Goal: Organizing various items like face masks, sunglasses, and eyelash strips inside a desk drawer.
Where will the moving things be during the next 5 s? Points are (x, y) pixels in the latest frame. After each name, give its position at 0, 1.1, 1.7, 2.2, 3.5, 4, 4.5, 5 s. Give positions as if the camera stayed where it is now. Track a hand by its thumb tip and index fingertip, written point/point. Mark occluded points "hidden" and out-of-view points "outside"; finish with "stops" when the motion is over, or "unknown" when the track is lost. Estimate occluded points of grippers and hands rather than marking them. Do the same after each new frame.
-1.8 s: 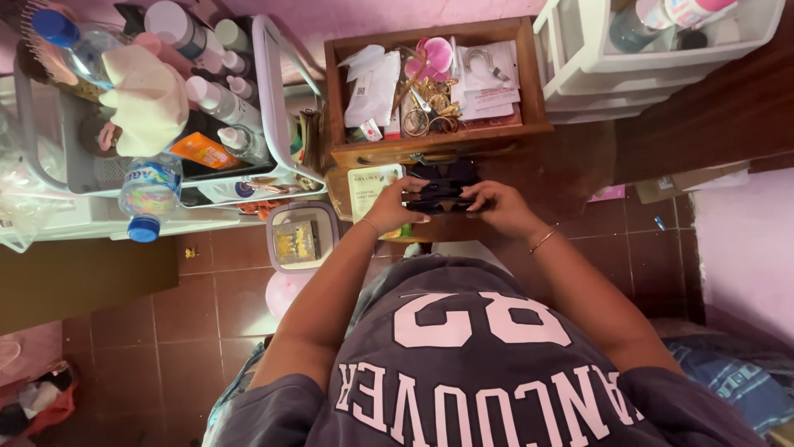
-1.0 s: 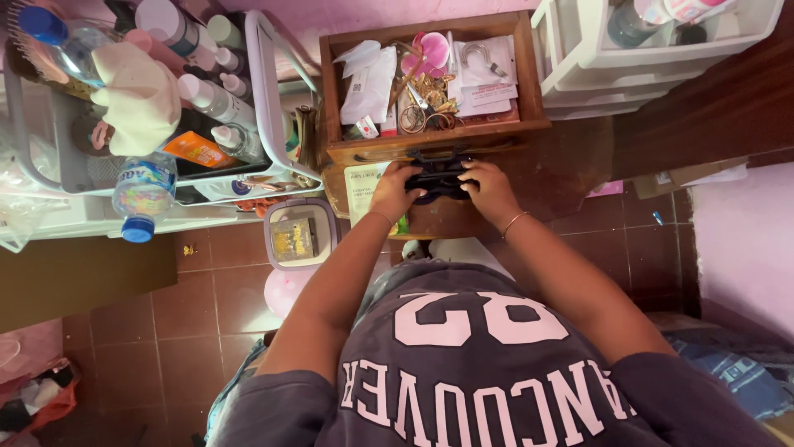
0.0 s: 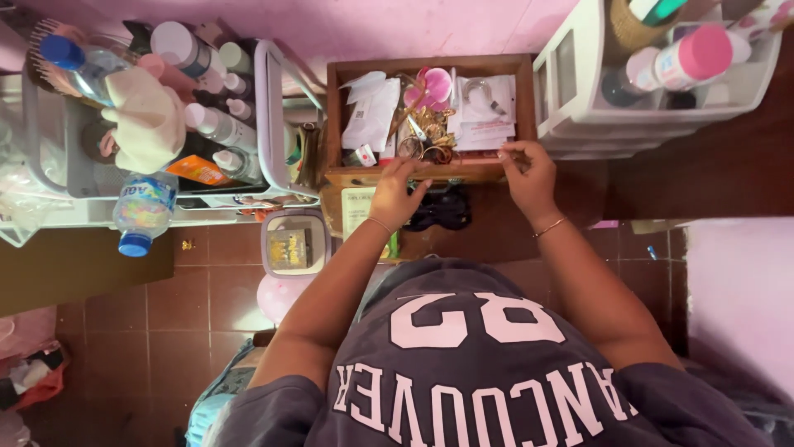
white pouch with coiled cable: (486, 101) (489, 86) (499, 84) (498, 69) (447, 152) (540, 189) (559, 206) (565, 222)
left hand: (428, 182)/(427, 164) (467, 95)/(469, 71) (490, 119)/(488, 86) (466, 97)/(479, 83) (436, 182)/(440, 163) (480, 211)/(495, 185) (520, 231)/(528, 219) (515, 240)/(518, 221)
right hand: (502, 155)/(506, 150) (499, 96)/(509, 66) (494, 113)/(507, 77) (537, 84)/(534, 70) (462, 172)/(463, 155) (526, 202)/(535, 188) (531, 225)/(538, 205) (535, 232)/(538, 220)

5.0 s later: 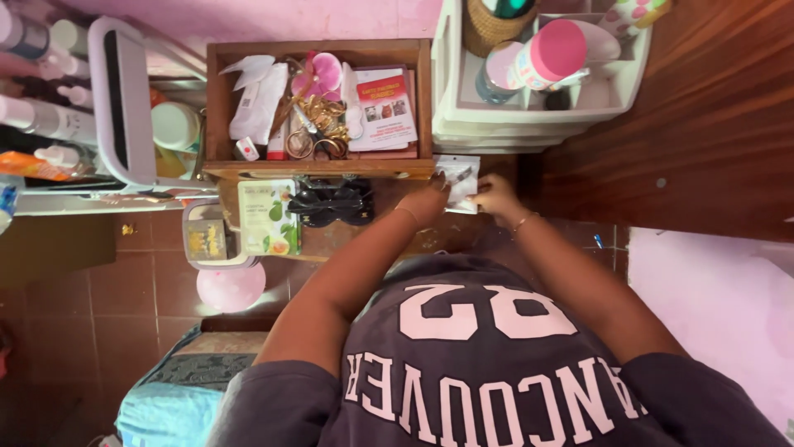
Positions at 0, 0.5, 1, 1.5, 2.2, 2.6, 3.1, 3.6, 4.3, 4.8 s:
white pouch with coiled cable: (458, 183) (431, 189) outside stops
pink eyelash tray: hidden hidden hidden hidden hidden outside outside (352, 34) (353, 33) (368, 20)
clear plastic lid: hidden hidden hidden hidden hidden hidden (371, 31) (333, 45) (344, 58) (352, 61)
red and white leaflet: (383, 110) (383, 110) (383, 110) (383, 110) (383, 76) (374, 68) (352, 41) (366, 46) (366, 58) (373, 66)
small white tube: (352, 108) (352, 108) (352, 108) (359, 65) (328, 80) stops
left hand: (441, 205)/(447, 186) (433, 194)/(448, 177) (339, 139)/(345, 126) (308, 90)/(314, 59) (315, 81)/(321, 57) (316, 72)/(316, 43) (336, 43)/(337, 31) (310, 47)/(312, 39) (308, 54)/(318, 50) (316, 42)/(334, 49)
right hand: (466, 198)/(471, 186) (447, 173)/(458, 152) (412, 121)/(416, 106) (358, 92)/(361, 67) (383, 65)/(403, 63) (388, 55)/(392, 60) (395, 21)/(395, 24) (404, 62)/(405, 59) (383, 74)/(411, 61) (383, 85)/(409, 65)

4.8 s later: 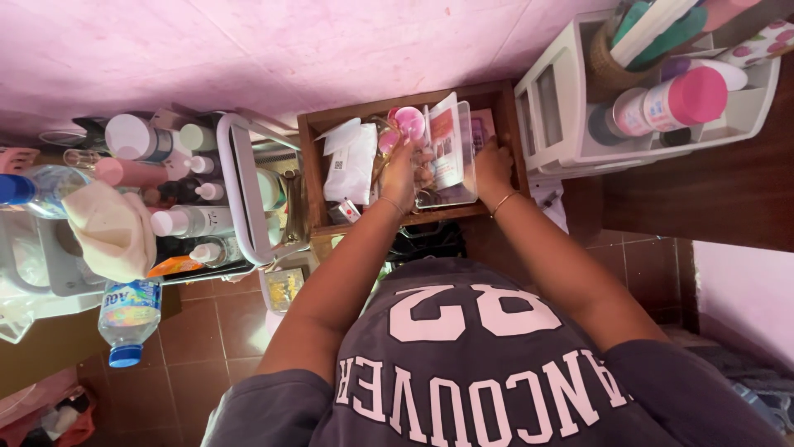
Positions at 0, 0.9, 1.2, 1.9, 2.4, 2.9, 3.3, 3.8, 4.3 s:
pink eyelash tray: (480, 134) (507, 142) (511, 193) (578, 323) (604, 346) (589, 339) (597, 346) (618, 361) (629, 371)
clear plastic lid: (444, 155) (425, 159) (441, 176) (522, 252) (547, 262) (540, 259) (548, 263) (560, 266) (568, 265)
left hand: (409, 144)/(424, 145) (396, 149)/(411, 146) (417, 161)/(426, 162) (485, 238)/(479, 217) (507, 251)/(497, 226) (503, 251)/(492, 227) (510, 258)/(502, 237) (519, 265)/(512, 248) (527, 269)/(518, 251)
right hand: (469, 166)/(492, 143) (532, 145)/(527, 136) (539, 172)/(530, 153) (578, 251)/(554, 227) (599, 263)/(571, 241) (572, 267)/(562, 240) (580, 268)/(571, 243) (617, 255)/(575, 240) (617, 258)/(586, 244)

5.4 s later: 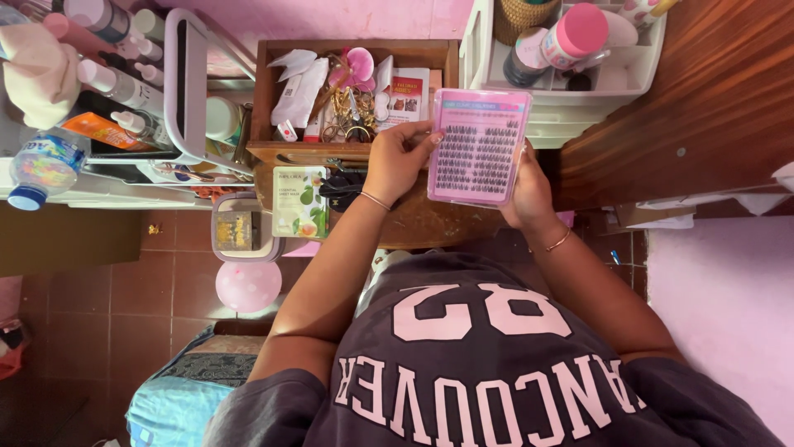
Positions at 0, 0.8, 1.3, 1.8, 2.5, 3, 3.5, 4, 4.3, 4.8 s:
white pouch with coiled cable: hidden hidden (477, 195) (477, 195) (477, 195) (477, 195) (477, 195) (477, 195) (461, 180) (448, 168)
pink eyelash tray: (479, 147) (475, 152) (471, 155) (480, 150) (482, 158) (476, 154) (458, 149) (463, 143) (470, 188) (502, 194)
clear plastic lid: (479, 147) (475, 153) (470, 155) (477, 151) (481, 158) (476, 153) (458, 149) (461, 142) (468, 185) (502, 187)
left hand: (439, 138)/(438, 127) (439, 143)/(447, 137) (428, 132)/(438, 120) (434, 146)/(439, 120) (449, 165)/(452, 137) (448, 153)/(444, 141) (427, 129)/(431, 120) (432, 187)/(433, 140) (438, 210)/(444, 183) (435, 209)/(451, 178)
right hand: (522, 145)/(499, 129) (511, 145)/(488, 137) (497, 159)/(490, 141) (498, 163)/(498, 137) (513, 143)/(505, 131) (524, 136)/(513, 121) (492, 154)/(479, 146) (491, 153)/(486, 140) (482, 191)/(480, 175) (512, 188)/(522, 170)

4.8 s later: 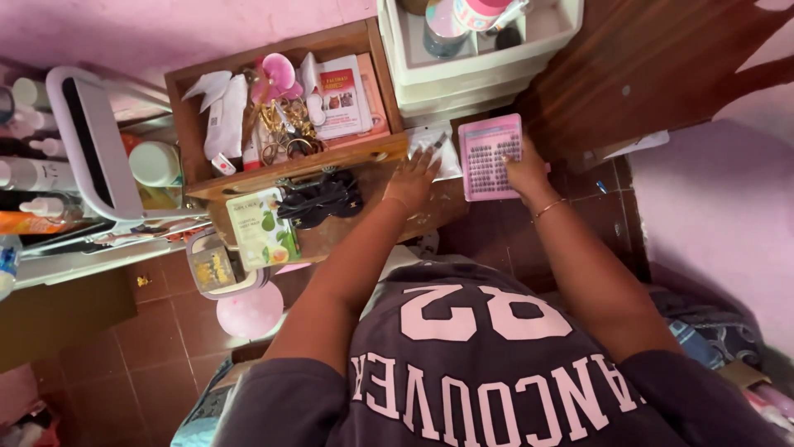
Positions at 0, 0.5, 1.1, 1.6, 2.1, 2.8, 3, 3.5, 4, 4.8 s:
white pouch with coiled cable: (433, 150) (430, 196) (424, 205) (382, 197) stops
pink eyelash tray: (493, 158) (481, 158) (472, 166) (482, 170) (482, 170) (482, 170) (482, 170) (482, 170) (482, 170) (459, 149)
clear plastic lid: (493, 158) (481, 156) (477, 170) hidden hidden hidden hidden hidden hidden hidden
peach eyelash box: (371, 99) (371, 99) (371, 99) (371, 99) (371, 99) outside outside outside outside (432, 194)
red and white leaflet: (341, 97) (341, 97) (341, 97) (341, 97) (375, 54) (370, 42) (368, 32) (358, 24) (360, 62) (361, 113)
left hand: (430, 196)/(439, 160) (428, 223)/(431, 199) (427, 229)/(419, 210) (381, 147)/(378, 129) (386, 107)/(395, 81) (395, 107)/(411, 93) (389, 96)/(403, 71) (376, 90)/(380, 52) (358, 83)/(342, 67) (385, 169)/(385, 166)
right hand: (504, 156)/(509, 135) (481, 162)/(500, 126) (481, 172)/(503, 138) (443, 120)/(435, 103) (401, 81)/(412, 69) (391, 44)/(405, 24) (395, 41)/(410, 28) (401, 69)/(416, 43) (427, 76)/(432, 20) (476, 168)/(468, 152)

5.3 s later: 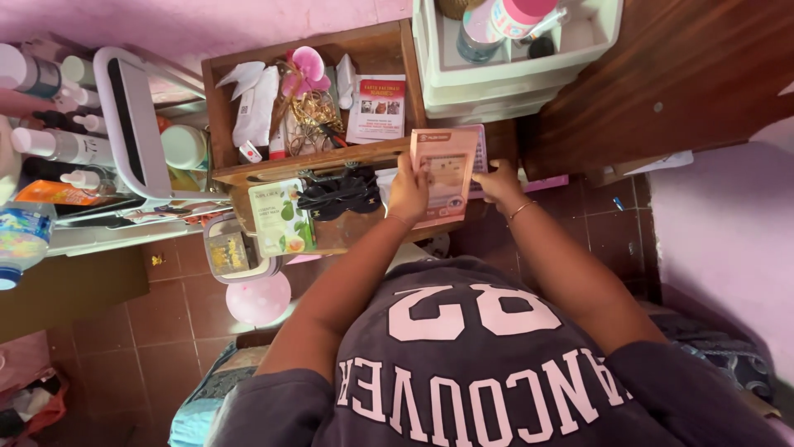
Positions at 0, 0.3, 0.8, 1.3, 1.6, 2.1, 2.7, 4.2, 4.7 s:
pink eyelash tray: (479, 159) (479, 171) (491, 182) (493, 143) (508, 149) (505, 151) (463, 159) (458, 164) (472, 132)
peach eyelash box: (443, 178) (445, 181) (456, 179) (469, 189) (465, 182) (455, 174) (465, 189) (467, 199) (467, 199)
left hand: (424, 167)/(414, 159) (424, 170)/(416, 165) (436, 164)/(426, 170) (449, 169)/(443, 173) (441, 162)/(439, 167) (445, 159)/(440, 162) (450, 189)/(447, 156) (446, 191)/(451, 160) (350, 98)/(336, 69)
right hand: (472, 176)/(490, 163) (472, 171)/(482, 166) (493, 154)/(480, 160) (503, 184)/(499, 182) (518, 169)/(525, 159) (532, 159)/(536, 150) (484, 165)/(493, 147) (463, 158)/(467, 136) (411, 111)/(406, 100)

